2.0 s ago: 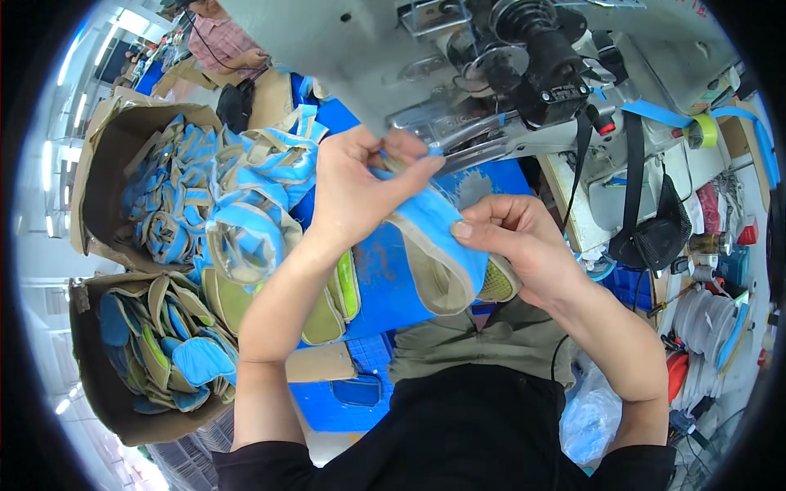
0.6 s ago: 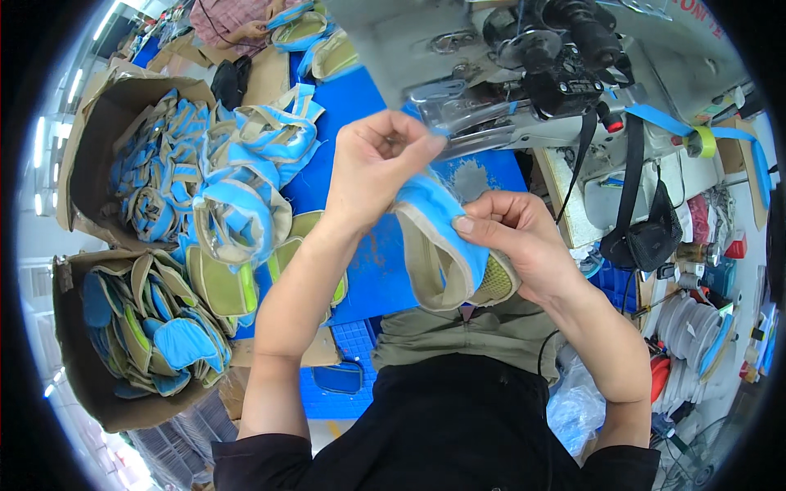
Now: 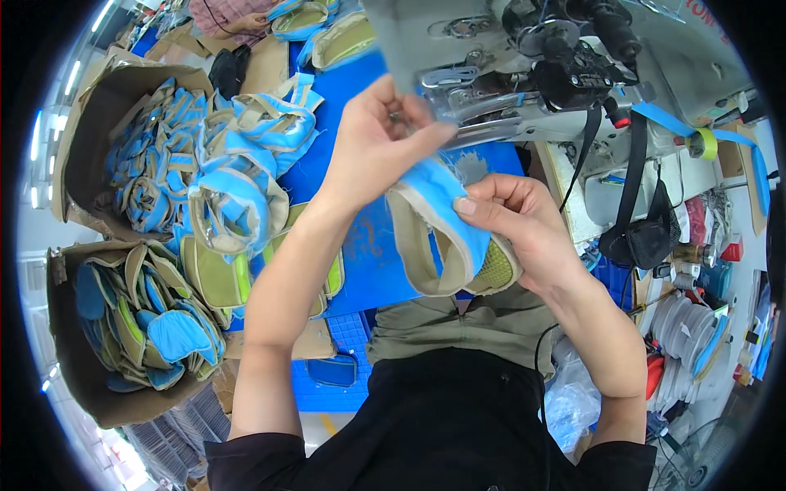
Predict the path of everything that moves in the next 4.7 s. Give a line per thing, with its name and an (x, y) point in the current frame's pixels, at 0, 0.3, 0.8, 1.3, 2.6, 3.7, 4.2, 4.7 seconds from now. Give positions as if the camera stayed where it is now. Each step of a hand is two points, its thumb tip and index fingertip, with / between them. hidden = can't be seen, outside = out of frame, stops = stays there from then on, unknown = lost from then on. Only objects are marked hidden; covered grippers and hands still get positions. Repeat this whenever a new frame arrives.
blue and khaki fabric pouch with green mesh panel: (447, 225) (448, 226) (433, 252) (430, 251) (423, 170) (418, 155) (427, 154) (439, 145)
left hand: (448, 133)/(421, 118) (441, 129)/(424, 122) (418, 217)/(396, 198) (408, 222)/(374, 212) (388, 56)/(419, 42) (431, 172)/(433, 153) (422, 126)/(421, 125) (431, 89)/(424, 69)
right hand: (463, 206)/(455, 206) (463, 209)/(457, 209) (455, 244)/(461, 242) (459, 254)/(461, 255) (452, 131)/(438, 141) (466, 149)/(459, 161) unknown

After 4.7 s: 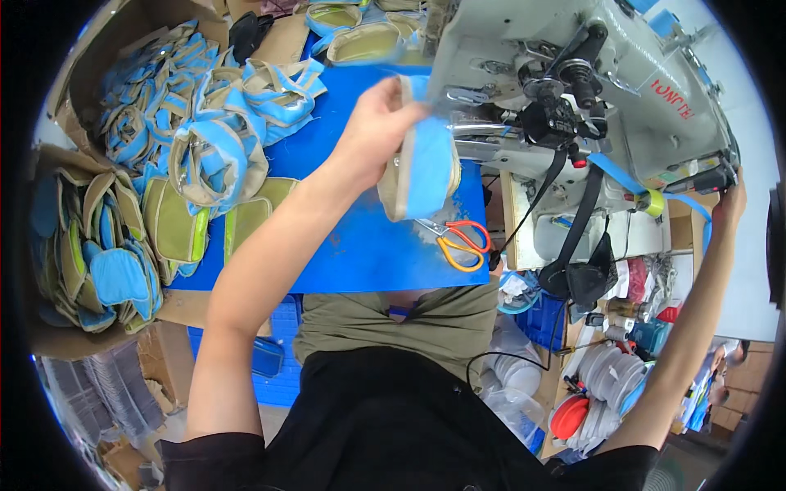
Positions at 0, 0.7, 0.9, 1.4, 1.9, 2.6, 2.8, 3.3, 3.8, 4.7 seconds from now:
blue and khaki fabric pouch with green mesh panel: (420, 153) (392, 161) (402, 151) (406, 135) (405, 135) (408, 144) (408, 155) (403, 159) stops
scissors with red and yellow handles: (447, 234) (438, 239) (450, 258) (509, 204) (501, 209) (418, 206) (409, 217) (400, 207) (446, 251) (446, 249)
left hand: (430, 106)/(427, 89) (398, 139)/(387, 112) (410, 141)/(383, 108) (438, 140)/(394, 101) (435, 136)/(394, 102) (418, 137)/(388, 109) (406, 129)/(395, 118) (400, 134)/(404, 123) (390, 126)/(404, 124) (407, 119)/(407, 101)
right hand: (740, 169)/(732, 161) (454, 275)/(461, 232) (457, 294)/(459, 251) (542, 237)/(506, 195) (530, 236)/(492, 202) (432, 223)/(445, 177) (426, 243)/(448, 191) (439, 227)/(442, 188) (447, 279)/(465, 232) (424, 166)/(414, 171)

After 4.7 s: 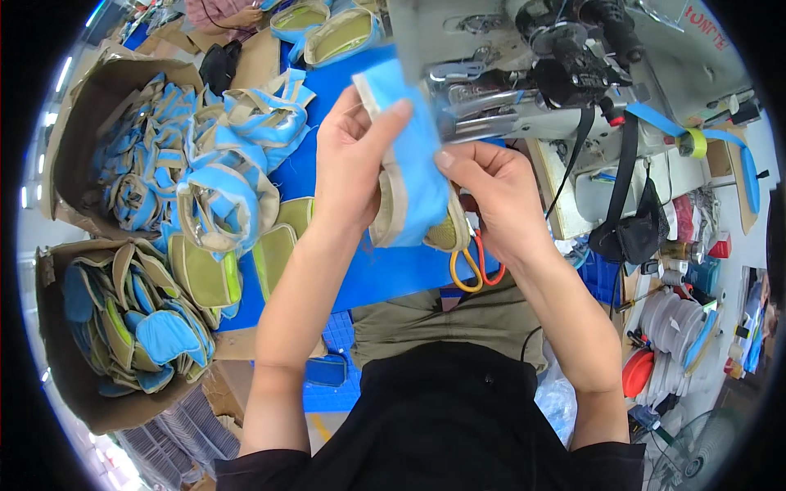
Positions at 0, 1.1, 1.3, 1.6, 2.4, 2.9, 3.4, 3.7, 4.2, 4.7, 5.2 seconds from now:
blue and khaki fabric pouch with green mesh panel: (410, 160) (424, 160) (421, 159) (428, 159) (420, 172) (410, 183) (407, 156) (380, 135) (438, 210) (427, 209) (420, 160)
left hand: (406, 109)/(400, 86) (360, 46)/(340, 32) (387, 85)/(380, 78) (426, 98)/(405, 73) (414, 252)/(409, 235) (431, 271)/(427, 262) (381, 222)/(393, 207) (278, 214)/(291, 202) (410, 348)/(449, 312) (387, 143)/(386, 119) (445, 191)/(454, 169)
right hand: (440, 157)/(431, 164) (458, 126)/(439, 137) (456, 126)/(438, 130) (458, 132)/(444, 132) (468, 172)/(460, 167) (502, 238)/(452, 230) (438, 174)/(437, 163) (482, 168)/(495, 170) (469, 279)/(434, 279) (460, 292)/(465, 267) (450, 198)/(443, 171)

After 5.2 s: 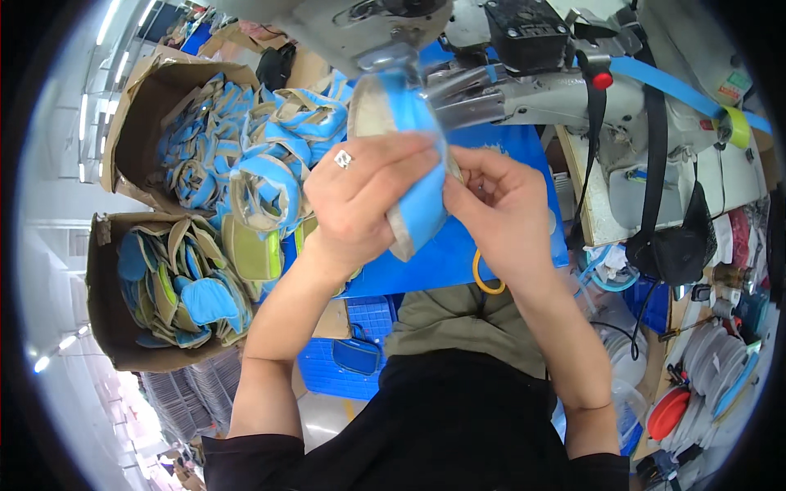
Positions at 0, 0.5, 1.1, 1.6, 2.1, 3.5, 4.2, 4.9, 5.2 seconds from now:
blue and khaki fabric pouch with green mesh panel: (403, 147) (414, 136) (414, 133) (378, 169) (394, 156) (419, 143) (416, 134) (430, 147) (425, 134)
left hand: (429, 178)/(429, 154) (428, 173)/(428, 151) (414, 143)/(415, 127) (388, 145)/(388, 122) (410, 166)/(399, 137) (441, 174)/(429, 137) (413, 169)/(431, 147) (408, 152)/(429, 136) (360, 81)/(371, 56)
right hand: (437, 185)/(434, 159) (440, 186)/(438, 166) (434, 156)/(430, 144) (348, 268)/(365, 273) (408, 156)/(421, 142) (522, 144)/(533, 119) (433, 157)/(441, 145) (478, 169)/(484, 138) unknown

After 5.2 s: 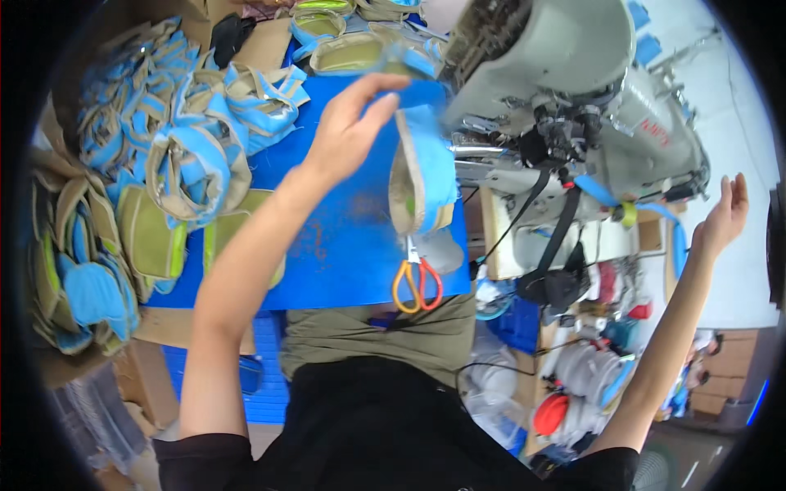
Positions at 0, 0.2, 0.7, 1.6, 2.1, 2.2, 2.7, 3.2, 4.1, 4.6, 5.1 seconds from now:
blue and khaki fabric pouch with green mesh panel: (422, 172) (428, 179) (323, 207) (354, 189) stops
empty metal bobbin: hidden hidden hidden hidden (462, 145) (462, 145) (462, 145) (462, 145) (473, 144) (494, 180) (586, 140)
metal tape binder attachment: (479, 152) (479, 152) (479, 152) (517, 163) (516, 158) (516, 157) (528, 165) stops
left hand: (391, 104)/(405, 87) (442, 115)/(455, 112) (352, 181)/(334, 184) (392, 168)/(394, 144) (413, 160)/(409, 127) (431, 180)/(435, 146) (470, 203)/(478, 187) (450, 165)/(430, 109) (466, 158)/(451, 117) (457, 193)/(425, 130) (473, 273)/(474, 218)
right hand: (727, 178)/(738, 176) (710, 155)/(703, 163) (717, 183)/(706, 177) (591, 137)/(592, 131) (508, 200)/(519, 163) (501, 195)/(508, 164) (528, 215)/(529, 202) (519, 146)/(496, 134) (486, 162)/(492, 156) (507, 187)/(501, 168) (678, 112)/(670, 106)

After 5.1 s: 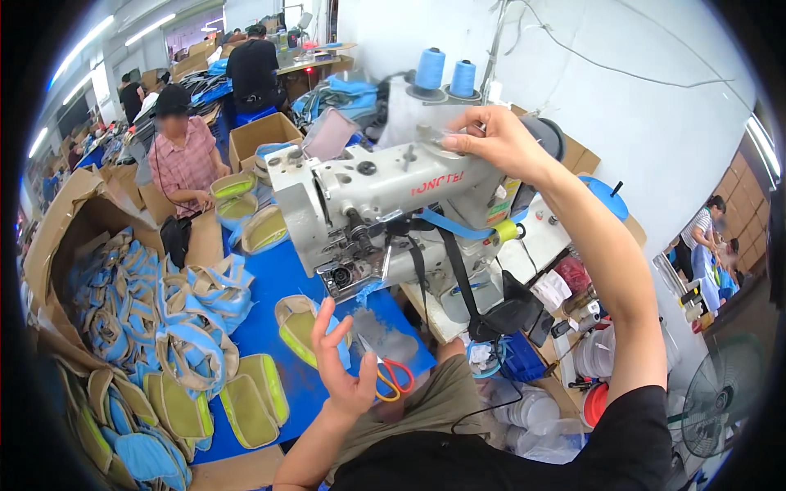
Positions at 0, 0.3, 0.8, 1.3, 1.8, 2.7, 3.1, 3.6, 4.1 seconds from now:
scissors with red and yellow handles: (382, 367) (382, 367) (382, 367) (382, 367) (380, 367) (393, 349) stops
bobbin full of blue thread: (432, 135) (428, 249) (438, 320) (393, 314) (329, 346) (368, 385) (380, 396) (363, 373) (401, 364)
empty metal bobbin: (395, 226) (418, 184) (456, 116) hidden hidden (440, 138) (440, 138) (440, 138) hidden
left hand: (370, 351)/(348, 320) (409, 305)/(409, 280) (437, 323)/(430, 311) (399, 322)/(378, 297) (336, 360)/(313, 326) (206, 447)/(214, 412) (371, 398)/(368, 392) (359, 373)/(364, 373) (387, 365)/(391, 363)
right hand: (450, 142)/(453, 135) (439, 263)/(428, 232) (469, 126)/(462, 104) (454, 149)/(459, 139) (390, 387)/(390, 361) (406, 327)/(385, 315) (509, 131)/(513, 136) (456, 131)/(465, 130) (454, 121)/(461, 121)

